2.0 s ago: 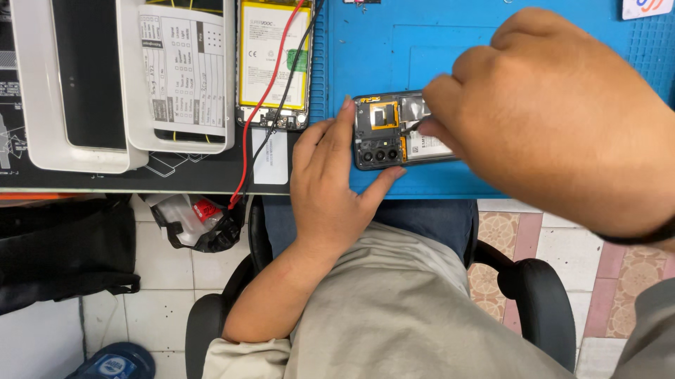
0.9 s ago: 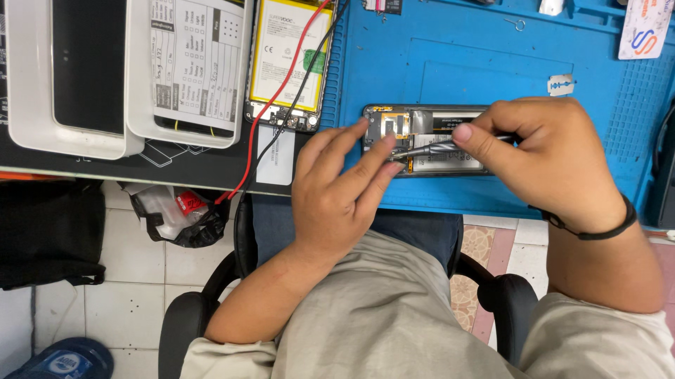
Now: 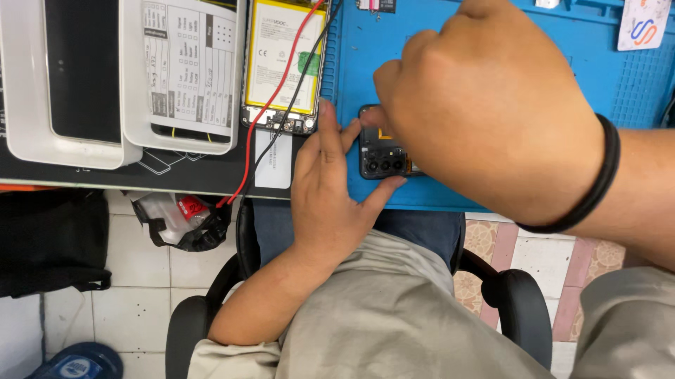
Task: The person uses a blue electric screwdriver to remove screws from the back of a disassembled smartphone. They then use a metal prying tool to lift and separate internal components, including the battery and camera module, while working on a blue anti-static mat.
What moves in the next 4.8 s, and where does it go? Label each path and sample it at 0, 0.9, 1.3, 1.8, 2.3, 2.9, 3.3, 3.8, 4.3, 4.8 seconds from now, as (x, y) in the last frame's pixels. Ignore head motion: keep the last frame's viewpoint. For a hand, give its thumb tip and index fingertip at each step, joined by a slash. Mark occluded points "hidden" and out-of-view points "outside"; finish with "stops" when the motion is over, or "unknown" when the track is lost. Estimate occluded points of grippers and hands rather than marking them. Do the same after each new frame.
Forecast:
gray precision screwdriver: hidden hidden hidden (455, 94) (432, 104) (442, 99) (428, 99) (412, 94) (393, 100) (375, 105)
opened smartphone with white battery: (388, 155) (420, 146) (393, 156) (445, 147) (447, 146) (443, 145) (436, 143) (425, 143) (395, 153) (424, 153)
right hand: (399, 135)/(429, 108) (413, 120)/(399, 89) (419, 125)/(390, 95) (455, 104)/(451, 85) (441, 116)/(432, 93) (459, 102)/(455, 86) (452, 101)/(452, 86) (430, 97)/(437, 80) (413, 127)/(418, 97) (396, 97)/(384, 75)

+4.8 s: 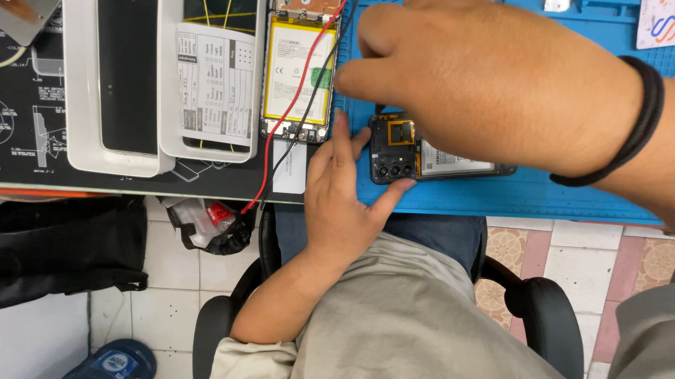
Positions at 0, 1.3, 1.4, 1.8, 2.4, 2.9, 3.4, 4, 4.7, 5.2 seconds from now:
gray precision screwdriver: (380, 108) hidden hidden (426, 89) (435, 125) hidden hidden hidden hidden (474, 101)
opened smartphone with white battery: (432, 154) (397, 161) (398, 162) (446, 146) (439, 149) (393, 145) (374, 152) (384, 149) (397, 146) (438, 145)
right hand: (399, 100)/(388, 80) (404, 119)/(384, 91) (404, 121)/(389, 100) (452, 102)/(441, 87) (441, 132)/(446, 113) (407, 163)/(427, 155) (396, 172)/(388, 142) (412, 165)/(392, 160) (411, 177)/(418, 156) (494, 105)/(502, 89)

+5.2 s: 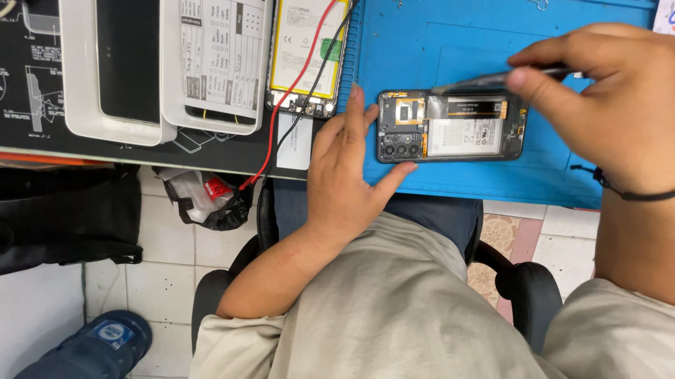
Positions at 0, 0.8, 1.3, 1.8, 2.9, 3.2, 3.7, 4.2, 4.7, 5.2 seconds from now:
gray precision screwdriver: (490, 81) (553, 96) stops
opened smartphone with white battery: (451, 125) (461, 120) (462, 115) (459, 115) (456, 111) (461, 123) (464, 127) (456, 128) (442, 129) (441, 127)
left hand: (412, 167)/(352, 89) (415, 164)/(402, 130) (406, 162)/(396, 111) (404, 161)/(394, 109) (404, 158)/(404, 132) (409, 166)/(403, 136) (414, 167)/(397, 132) (408, 160)/(390, 130) (397, 156)/(380, 131) (397, 155)/(380, 130)
right hand: (512, 86)/(522, 69) (427, 164)/(437, 147) (418, 158)/(433, 140) (414, 161)/(429, 138) (418, 164)/(435, 134) (531, 137)/(556, 115) outside outside outside outside

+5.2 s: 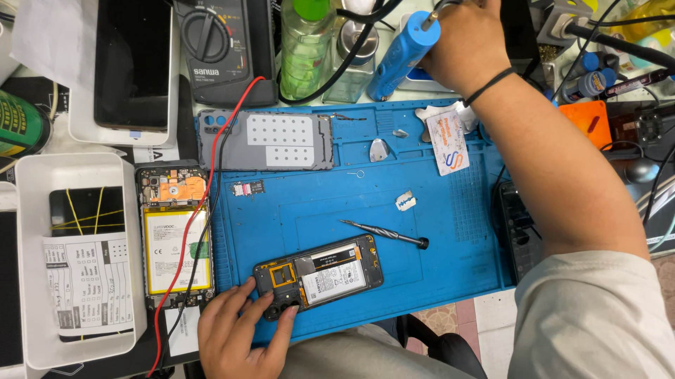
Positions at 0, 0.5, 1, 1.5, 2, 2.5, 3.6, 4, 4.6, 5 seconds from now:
right hand: (417, 51)/(439, 46) (423, 63)/(436, 55) (434, 38)/(435, 27) (485, 17)/(485, 11) (451, 49)/(449, 44) (465, 102)/(458, 79) (454, 90)/(452, 76) (439, 57)/(436, 44) (428, 102)/(432, 92) (393, 251)/(392, 235)

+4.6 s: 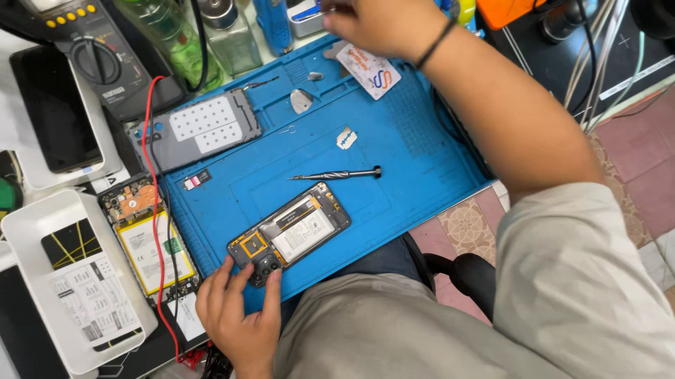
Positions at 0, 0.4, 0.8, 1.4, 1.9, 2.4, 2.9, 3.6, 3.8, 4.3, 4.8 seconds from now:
gray precision screwdriver: (337, 175) (325, 180) (338, 197) (320, 239) (316, 238) (321, 242) (322, 241) (323, 239) (326, 233) (324, 206) (326, 198)
left hand: (276, 274)/(250, 269) (279, 276)/(250, 270) (279, 271)/(248, 265) (282, 271)/(254, 263) (287, 268)/(257, 263) (288, 266)/(260, 261) (283, 265)/(263, 254) (278, 270)/(262, 257) (259, 270)/(244, 257) (234, 181)/(221, 180) unknown
right hand: (326, 32)/(330, 19) (344, 190)/(337, 176) (352, 209)/(344, 195) (320, 245)/(318, 235) (316, 243)/(316, 233) (316, 249)/(318, 239) (320, 252)/(322, 235) (319, 251)/(326, 233) (319, 244)/(329, 227) (316, 214)/(332, 208) (322, 202)/(334, 200)

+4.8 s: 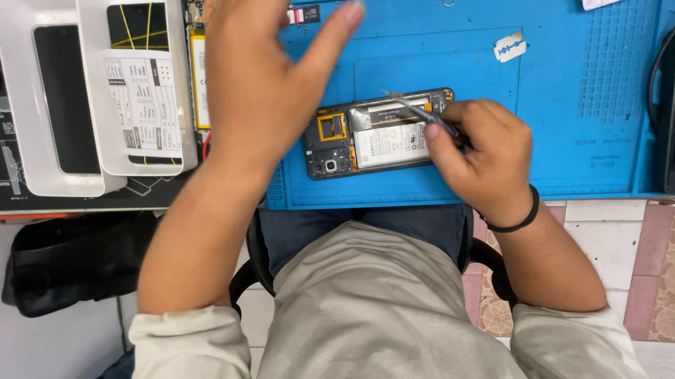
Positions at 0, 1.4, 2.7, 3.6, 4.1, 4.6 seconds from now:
gray precision screwdriver: (435, 120) (352, 168) hidden hidden hidden (390, 134)
opened smartphone with white battery: (380, 134) (368, 140) (368, 116) (351, 116) (363, 122) (388, 133)
right hand: (433, 123)/(448, 127) (374, 166)/(369, 157) (331, 192)/(295, 167) (336, 178)/(306, 170) (342, 192)/(301, 190) (399, 130)/(406, 120)

